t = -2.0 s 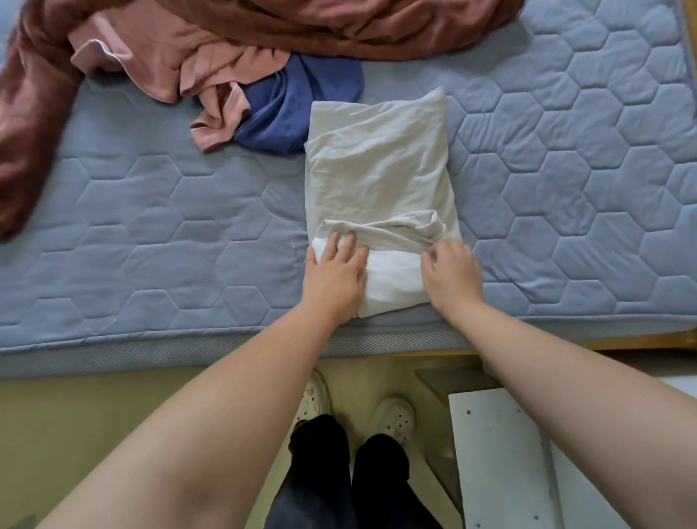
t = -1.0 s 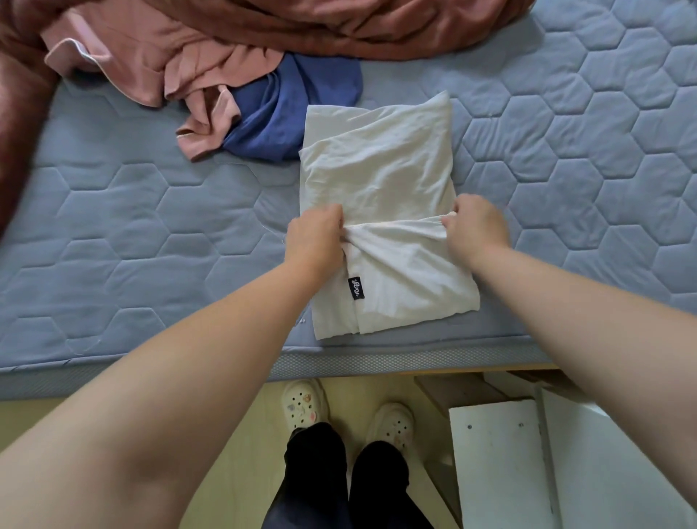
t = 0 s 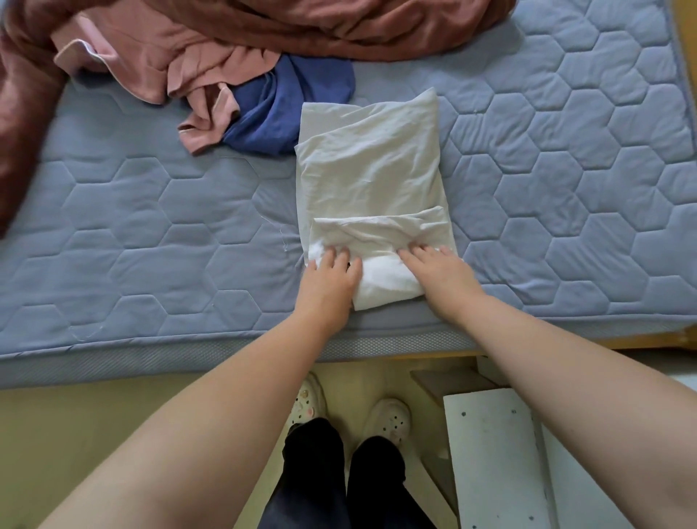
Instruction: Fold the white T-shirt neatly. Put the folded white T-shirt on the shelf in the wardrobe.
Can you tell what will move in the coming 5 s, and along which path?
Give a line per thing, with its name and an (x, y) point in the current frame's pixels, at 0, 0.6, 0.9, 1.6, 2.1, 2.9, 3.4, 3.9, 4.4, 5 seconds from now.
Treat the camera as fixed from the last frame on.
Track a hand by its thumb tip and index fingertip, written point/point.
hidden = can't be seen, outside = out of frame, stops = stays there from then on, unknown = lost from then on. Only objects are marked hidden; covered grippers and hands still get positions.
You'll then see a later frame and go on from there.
white T-shirt: (374, 202) (383, 261) (377, 247) (380, 240) (384, 239) hidden hidden hidden hidden hidden
left hand: (340, 296)/(351, 259) (342, 278)/(347, 264) (294, 208)/(290, 186) (347, 237)/(300, 196) (344, 225)/(325, 228) unknown
right hand: (424, 272)/(400, 242) (449, 264)/(445, 267) (433, 189)/(433, 173) (420, 229)/(444, 223) (430, 231)/(428, 233) unknown

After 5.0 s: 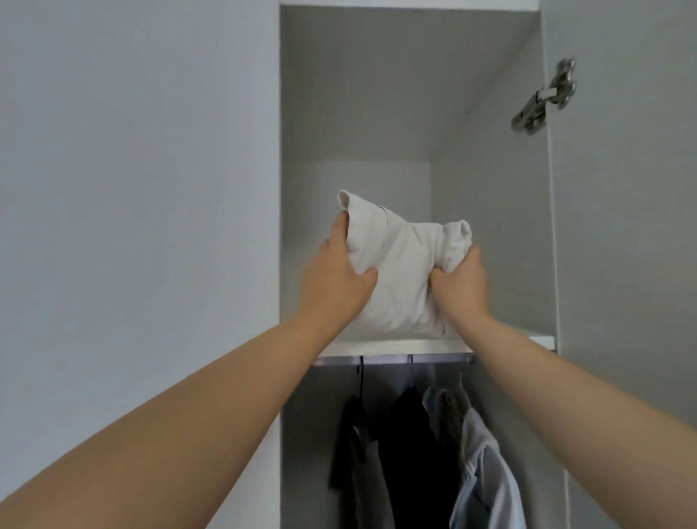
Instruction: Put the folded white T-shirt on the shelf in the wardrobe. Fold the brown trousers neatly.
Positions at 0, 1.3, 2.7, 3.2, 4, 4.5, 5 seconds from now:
white T-shirt: (401, 273) (393, 294) (402, 295) (402, 295) hidden hidden hidden
left hand: (371, 264)/(344, 206) (382, 302)/(378, 280) (356, 269)/(350, 238) (92, 318)/(91, 233) unknown
right hand: (439, 268)/(455, 252) (408, 302)/(412, 287) (399, 247)/(399, 241) (209, 296)/(206, 247) unknown

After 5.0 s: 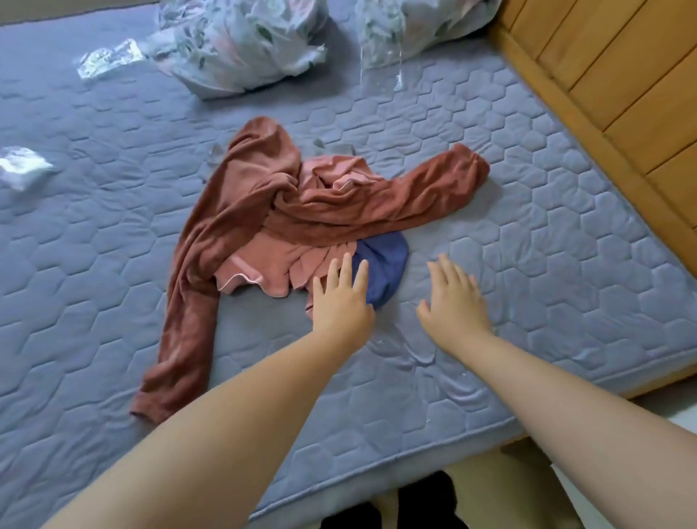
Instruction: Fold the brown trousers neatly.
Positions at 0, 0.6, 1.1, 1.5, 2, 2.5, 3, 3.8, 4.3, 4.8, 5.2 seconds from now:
brown fleece trousers: (278, 202) (278, 202) (271, 211) (272, 215) (317, 248) (414, 339) (424, 357) (435, 348) outside hidden hidden
left hand: (368, 300)/(362, 254) (311, 302)/(300, 267) (317, 292)/(300, 267) (298, 294)/(290, 269) (361, 287)/(363, 278) (388, 321)/(380, 277) (409, 384)/(427, 362) (414, 280)/(420, 278) unknown
right hand: (422, 300)/(432, 259) (349, 281)/(355, 247) (331, 237)/(331, 226) (364, 268)/(357, 261) (453, 299)/(444, 285) (467, 331)/(466, 305) (430, 307)/(423, 293) (443, 280)/(449, 273) unknown

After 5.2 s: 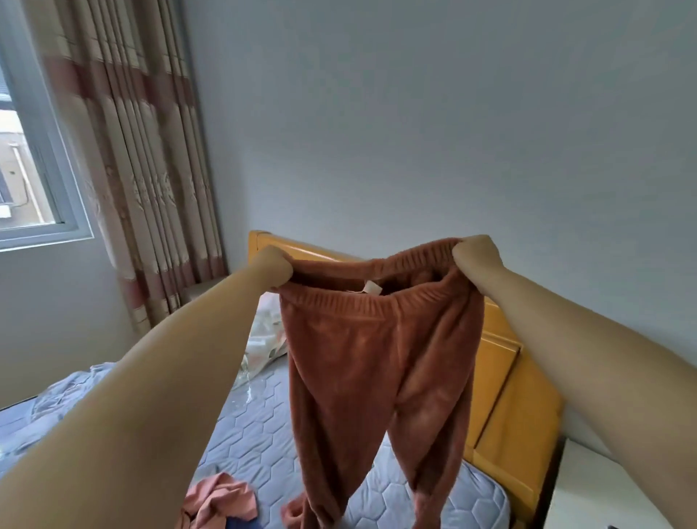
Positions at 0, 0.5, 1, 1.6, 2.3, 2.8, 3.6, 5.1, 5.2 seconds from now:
brown fleece trousers: (383, 387) (389, 389) (378, 425) (312, 453) (337, 467) (343, 476) (342, 510) (352, 522) (353, 523)
left hand: (277, 270)/(295, 275) (312, 249)/(313, 249) (300, 299)/(306, 289) (249, 193)/(257, 189) (276, 372)/(273, 372) (326, 437)/(299, 422) outside outside outside
right hand: (460, 255)/(452, 259) (475, 233)/(482, 238) (464, 289)/(450, 279) (443, 167)/(429, 172) (372, 362)/(381, 367) (350, 423)/(363, 414) outside outside outside

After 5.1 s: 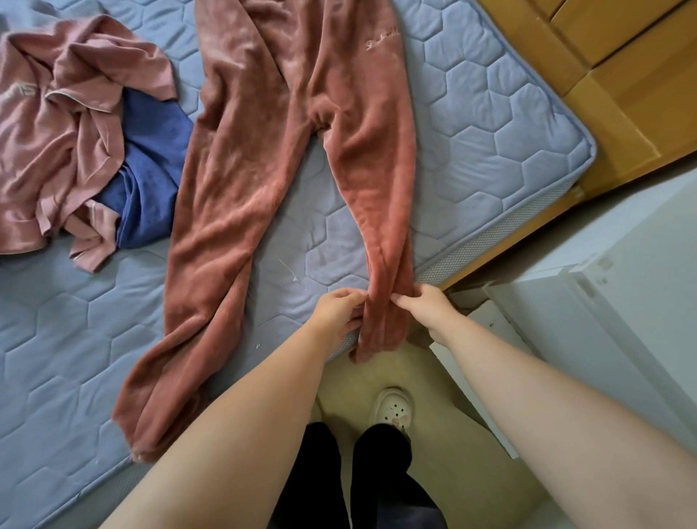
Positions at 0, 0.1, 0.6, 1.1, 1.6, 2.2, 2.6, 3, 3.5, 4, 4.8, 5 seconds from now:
brown fleece trousers: (310, 120) (311, 121) (305, 117) (309, 123) (309, 125) (298, 135) (257, 152) (236, 156) (248, 163) (255, 165) (267, 160) (263, 163)
left hand: (366, 295)/(373, 296) (367, 289)/(373, 292) (334, 295)/(343, 304) (334, 346)/(349, 337) (370, 260)/(371, 260) (210, 340)/(219, 327) (198, 391)/(197, 384) (198, 380)/(209, 374) (207, 410)/(202, 390) (179, 420)/(197, 418) (195, 378)/(204, 380) (203, 391)/(208, 403)
right hand: (389, 297)/(394, 291) (386, 293)/(391, 288) (415, 309)/(417, 295) (416, 383)/(423, 377) (395, 258)/(406, 256) (342, 318)/(344, 299) (198, 350)/(232, 347) (248, 376)/(247, 381) (251, 373)/(265, 375) (239, 344)/(251, 348) (276, 355)/(280, 354) (258, 351)/(274, 369)

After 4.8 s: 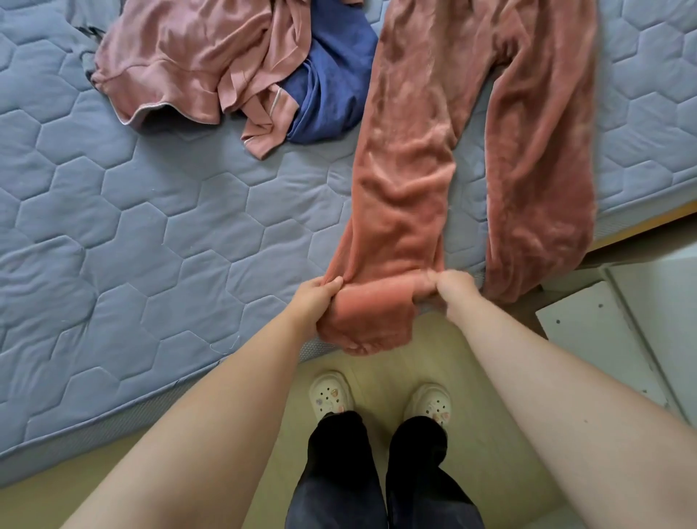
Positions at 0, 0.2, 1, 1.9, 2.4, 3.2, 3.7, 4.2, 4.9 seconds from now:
brown fleece trousers: (485, 71) (486, 70) (482, 75) (488, 65) (479, 72) (479, 72) (476, 78) (488, 60) (493, 57)
left hand: (343, 280)/(349, 284) (355, 291)/(352, 305) (334, 338)/(333, 342) (350, 202)/(338, 188) (458, 140)/(456, 110) (471, 73)/(447, 42) (463, 75)/(444, 39) (444, 168)/(450, 125) (375, 273)/(384, 260)
right hand: (421, 277)/(416, 279) (409, 267)/(416, 289) (402, 328)/(408, 327) (461, 171)/(455, 176) (545, 99)/(538, 88) outside (545, 93)/(545, 111) (549, 204)/(555, 213) (493, 268)/(508, 268)

